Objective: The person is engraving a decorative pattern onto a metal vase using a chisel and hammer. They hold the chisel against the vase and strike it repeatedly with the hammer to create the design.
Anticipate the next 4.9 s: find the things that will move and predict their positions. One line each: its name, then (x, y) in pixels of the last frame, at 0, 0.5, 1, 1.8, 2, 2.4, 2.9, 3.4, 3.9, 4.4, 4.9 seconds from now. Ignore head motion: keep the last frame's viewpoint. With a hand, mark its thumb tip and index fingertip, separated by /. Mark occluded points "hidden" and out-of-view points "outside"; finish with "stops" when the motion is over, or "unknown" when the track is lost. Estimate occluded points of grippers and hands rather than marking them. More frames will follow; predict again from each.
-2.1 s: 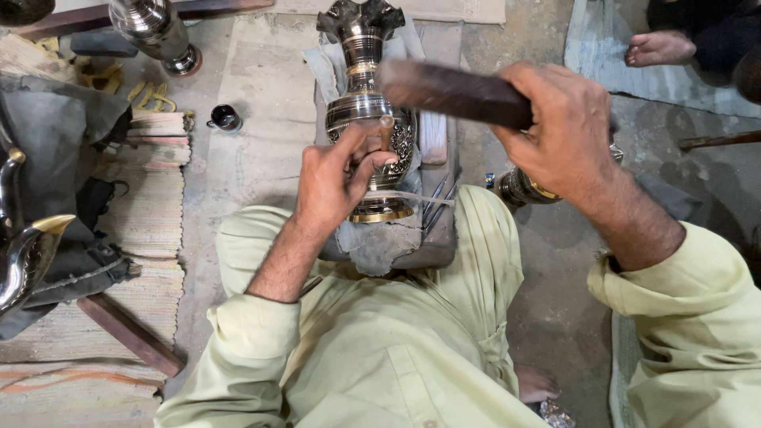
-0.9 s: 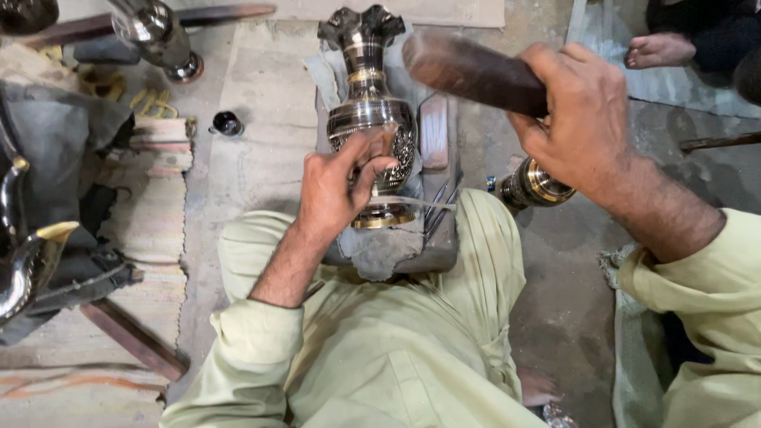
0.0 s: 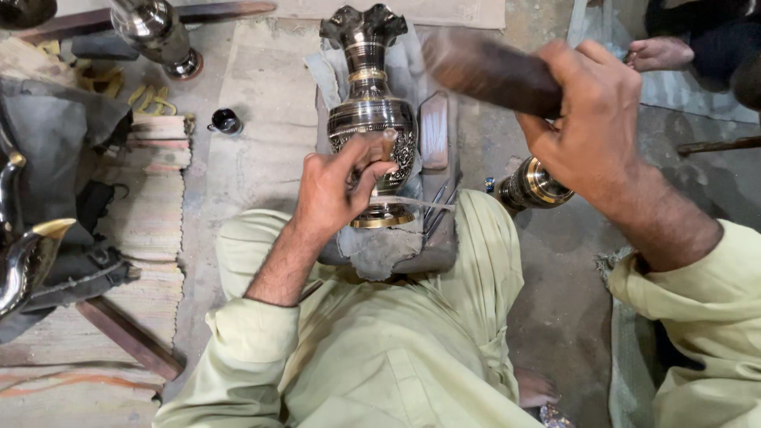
dark wooden mallet stick: (535, 86) (525, 110) (500, 69) (462, 68) (466, 65) (480, 63) (476, 63) (514, 88) (523, 135) (537, 134) (537, 129)
small orange-handled chisel: (388, 146) (352, 150) (345, 164) (357, 161) (355, 161) (352, 161) (360, 164) (332, 151) (415, 141) (410, 145) (417, 144)
left hand: (389, 166)/(381, 138) (368, 160)/(346, 136) (368, 165)/(351, 154) (371, 168)/(352, 151) (369, 167)/(351, 148) (370, 167)/(357, 150) (376, 170)/(357, 154) (355, 155)/(336, 143) (410, 161)/(408, 133) (409, 162)/(406, 138) (413, 162)/(413, 134)
right hand: (521, 99)/(534, 76) (504, 125)/(501, 97) (476, 82)/(458, 62) (465, 75)/(459, 58) (469, 77)/(459, 55) (460, 78)/(451, 61) (483, 73)/(470, 53) (510, 109)/(496, 83) (512, 149)/(523, 121) (534, 148)/(529, 111) (525, 134)/(530, 116)

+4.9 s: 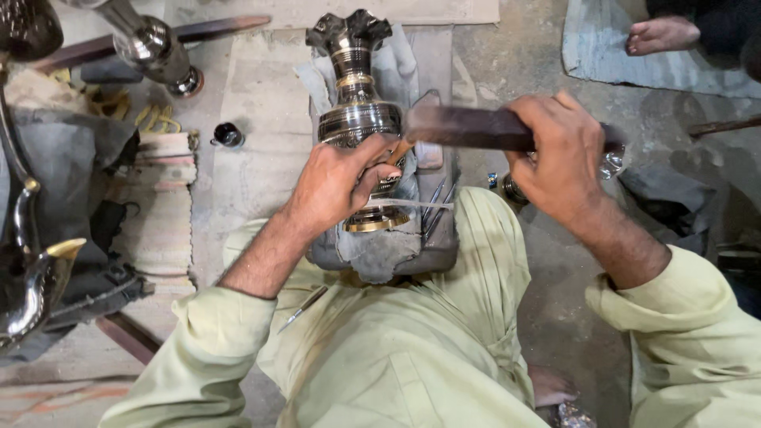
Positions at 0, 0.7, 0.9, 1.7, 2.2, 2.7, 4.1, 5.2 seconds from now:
dark wooden mallet stick: (517, 131) (550, 103) (522, 129) (489, 231) (484, 244) (490, 233) (522, 112) (530, 128)
small orange-handled chisel: (397, 155) (392, 160) (393, 156) (286, 149) (381, 141) (408, 150) (393, 151) (390, 143)
left hand: (395, 172)/(393, 145) (388, 177)/(389, 146) (387, 179)/(385, 150) (305, 168)/(290, 142) (383, 166)/(381, 127) (407, 175)/(406, 138) (389, 170)/(388, 138) (392, 169)/(386, 131)
right hand: (506, 136)/(509, 118) (513, 141)/(523, 119) (519, 140)/(518, 118) (483, 226)/(474, 227) (470, 239)/(465, 232) (476, 240)/(470, 223) (514, 135)/(519, 110) (528, 139)/(540, 114)

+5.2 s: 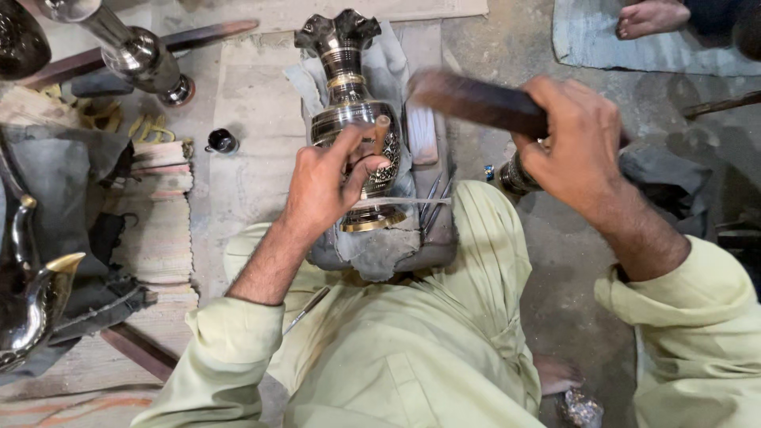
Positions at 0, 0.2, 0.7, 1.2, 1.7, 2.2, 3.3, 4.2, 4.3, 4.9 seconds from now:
dark wooden mallet stick: (521, 112) (526, 117) (497, 133) (519, 148) (484, 186) (460, 207) (465, 85) (509, 88) (504, 94) (487, 155)
small orange-handled chisel: (379, 136) (384, 143) (377, 137) (403, 158) (320, 141) (342, 148) (356, 153) (360, 153) (351, 155) (395, 136)
left hand: (383, 162)/(374, 124) (383, 164)/(374, 133) (379, 157)/(374, 122) (398, 174)/(401, 145) (339, 158)/(324, 130) (356, 164)/(338, 136) (357, 167)/(347, 140) (362, 169)/(350, 146) (355, 162)/(343, 140) (392, 160)/(394, 124)
right hand: (520, 123)/(530, 97) (516, 125)/(525, 97) (501, 156)/(515, 131) (520, 161)/(523, 131) (460, 212)/(466, 196) (445, 219)/(440, 202) (486, 103)/(470, 78) (494, 104)/(478, 76) (493, 111)/(484, 84) (473, 188)/(484, 176)

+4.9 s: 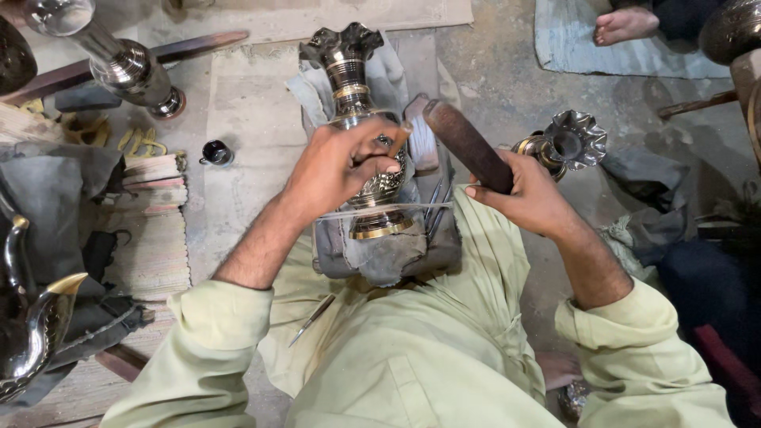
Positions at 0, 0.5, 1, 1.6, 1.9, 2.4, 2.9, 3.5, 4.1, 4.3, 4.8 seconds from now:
dark wooden mallet stick: (482, 160) (510, 120) (514, 121) (505, 121) (509, 122) (489, 138) (507, 137) (519, 131) (522, 135) (522, 138) (527, 131)
small orange-handled chisel: (396, 144) (396, 144) (397, 144) (395, 146) (396, 148) (400, 144) (402, 147) (403, 147) (406, 152) (408, 154) (404, 144)
left hand: (393, 168)/(395, 132) (393, 165)/(388, 132) (391, 165)/(391, 136) (390, 169)/(388, 138) (392, 170)/(390, 139) (402, 164)/(406, 132) (396, 166)/(398, 139) (397, 169)/(400, 141) (396, 166)/(408, 137) (394, 170)/(407, 142) (401, 166)/(397, 137)
right hand: (469, 192)/(479, 180) (509, 131)/(509, 106) (507, 132)/(508, 108) (507, 129)/(511, 105) (508, 135)/(517, 111) (480, 165)/(499, 148) (505, 147)/(508, 122) (501, 146)/(508, 128) (503, 159)/(514, 135) (507, 163)/(517, 137) (498, 154)/(513, 135)

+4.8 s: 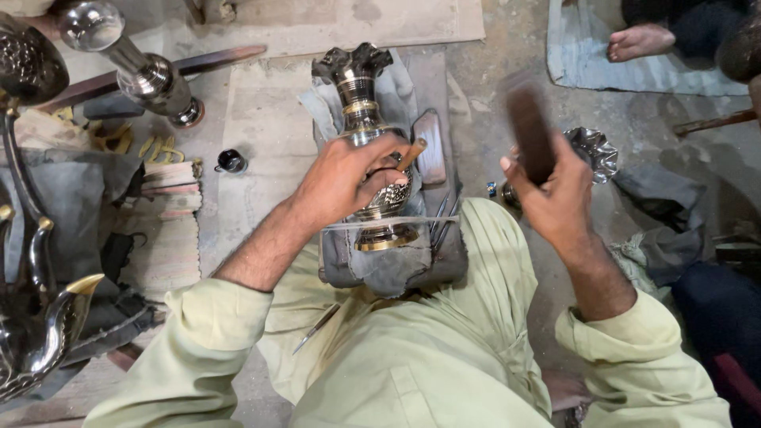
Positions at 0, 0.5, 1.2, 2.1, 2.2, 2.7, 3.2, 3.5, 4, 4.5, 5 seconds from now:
dark wooden mallet stick: (535, 143) (505, 153) (520, 146) (496, 199) (487, 206) (505, 175) (491, 169) (579, 105) (503, 143) (524, 129) (506, 143)
left hand: (406, 179)/(402, 150) (403, 179)/(405, 153) (402, 178)/(410, 153) (403, 172)/(410, 142) (403, 180)/(411, 148) (408, 184)/(417, 156) (400, 175)/(408, 143) (396, 171)/(407, 144) (402, 173)/(410, 144) stops
right hand: (505, 166)/(520, 146) (504, 170)/(513, 144) (504, 169)/(521, 152) (473, 221)/(481, 209) (465, 230)/(473, 218) (497, 191)/(510, 171) (484, 186)/(500, 171) (522, 127)/(540, 122) (502, 152)/(515, 130) (506, 152)/(518, 133) (508, 157)/(521, 136)

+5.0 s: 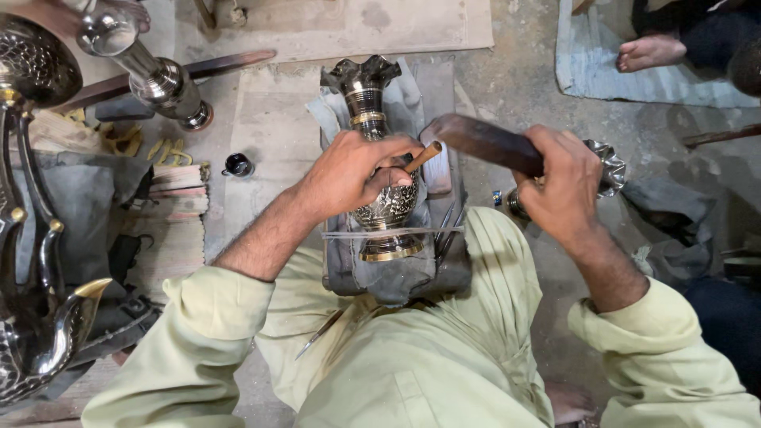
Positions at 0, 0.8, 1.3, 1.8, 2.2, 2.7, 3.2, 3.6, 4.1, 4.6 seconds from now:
dark wooden mallet stick: (511, 150) (492, 208) (490, 201) (515, 152) (488, 188) (482, 159) (504, 86) (508, 85) (519, 80) (492, 75)
small orange-handled chisel: (420, 159) (383, 135) (420, 161) (414, 162) (343, 134) (393, 129) (388, 128) (394, 130) (389, 129) (385, 130)
left hand: (409, 181)/(419, 151) (388, 163)/(386, 131) (413, 185)/(419, 154) (405, 182)/(411, 154) (359, 155)/(348, 129) (401, 154)/(387, 118) (398, 150)/(380, 117) (401, 152)/(384, 123) (399, 150)/(381, 120) (396, 150)/(375, 123)
right hand: (513, 164)/(526, 143) (473, 226)/(472, 205) (472, 223)/(482, 208) (517, 186)/(517, 141) (476, 220)/(481, 199) (471, 190)/(478, 173) (495, 95)/(498, 76) (492, 97)/(498, 76) (506, 93)/(504, 70) (483, 91)/(485, 68)

